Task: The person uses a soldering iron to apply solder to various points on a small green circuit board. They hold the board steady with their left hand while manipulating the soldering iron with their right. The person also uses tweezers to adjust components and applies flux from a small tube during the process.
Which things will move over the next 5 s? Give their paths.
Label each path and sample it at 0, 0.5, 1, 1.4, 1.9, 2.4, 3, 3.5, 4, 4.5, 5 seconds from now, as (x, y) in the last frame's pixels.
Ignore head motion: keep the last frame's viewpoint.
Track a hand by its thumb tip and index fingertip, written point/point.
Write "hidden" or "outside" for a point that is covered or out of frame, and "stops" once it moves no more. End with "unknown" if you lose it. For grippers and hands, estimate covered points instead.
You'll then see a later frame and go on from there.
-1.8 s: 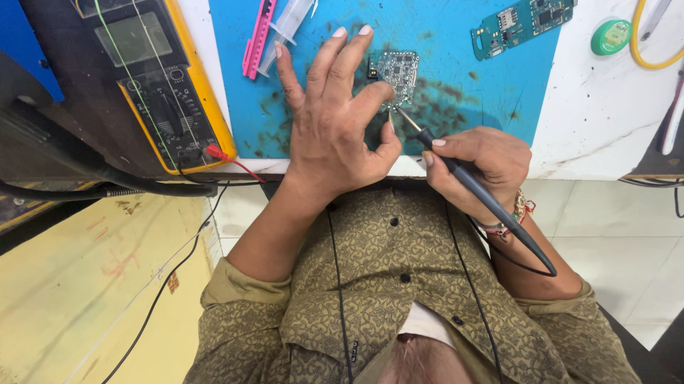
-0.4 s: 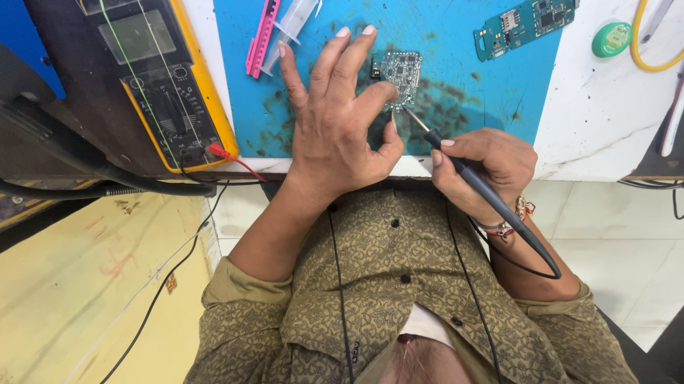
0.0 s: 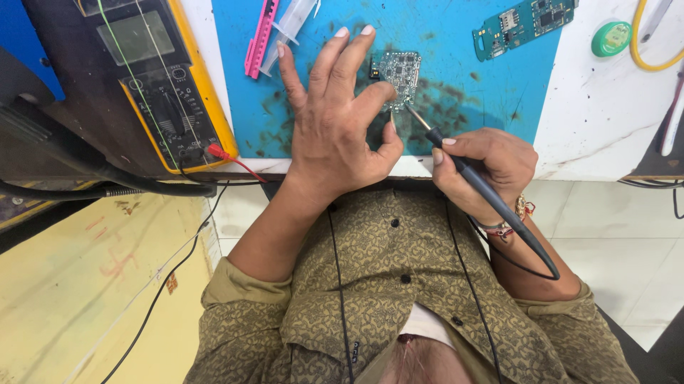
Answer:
black soldering iron: (481, 187) (480, 188) (479, 189) (479, 189) (479, 189) (479, 188) (485, 192) (485, 184) (495, 172) (645, 39) outside
small green circuit board: (398, 79) (398, 79) (397, 80) (398, 78) (398, 79) (397, 79) (398, 79) (395, 77) (392, 78) (396, 68) (399, 63)
right hand: (438, 148)/(453, 144) (436, 151)/(451, 146) (434, 151)/(449, 146) (436, 151)/(449, 146) (434, 151)/(447, 146) (434, 150)/(449, 145) (444, 152)/(460, 148) (453, 142)/(466, 139) (459, 129)/(473, 118) outside outside

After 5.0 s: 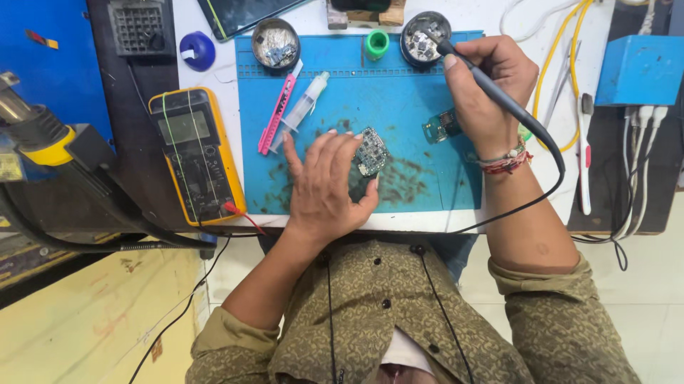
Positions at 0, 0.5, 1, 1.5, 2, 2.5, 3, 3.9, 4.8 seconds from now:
black soldering iron: (494, 92) (489, 90) (511, 100) (460, 231) (452, 229) stops
left hand: (373, 182)/(356, 139) (374, 182)/(358, 137) (374, 184)/(360, 137) (373, 183)/(359, 138) (374, 186)/(367, 148) stops
right hand: (449, 54)/(458, 49) (449, 59)/(456, 51) (469, 49)/(483, 40) (423, 201)/(434, 196) (416, 202)/(425, 196) stops

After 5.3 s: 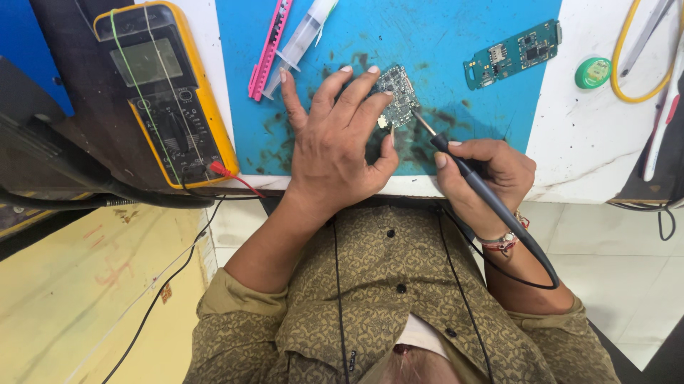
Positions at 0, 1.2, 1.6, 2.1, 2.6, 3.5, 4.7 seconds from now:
left hand: (392, 139)/(387, 97) (383, 141)/(384, 122) stops

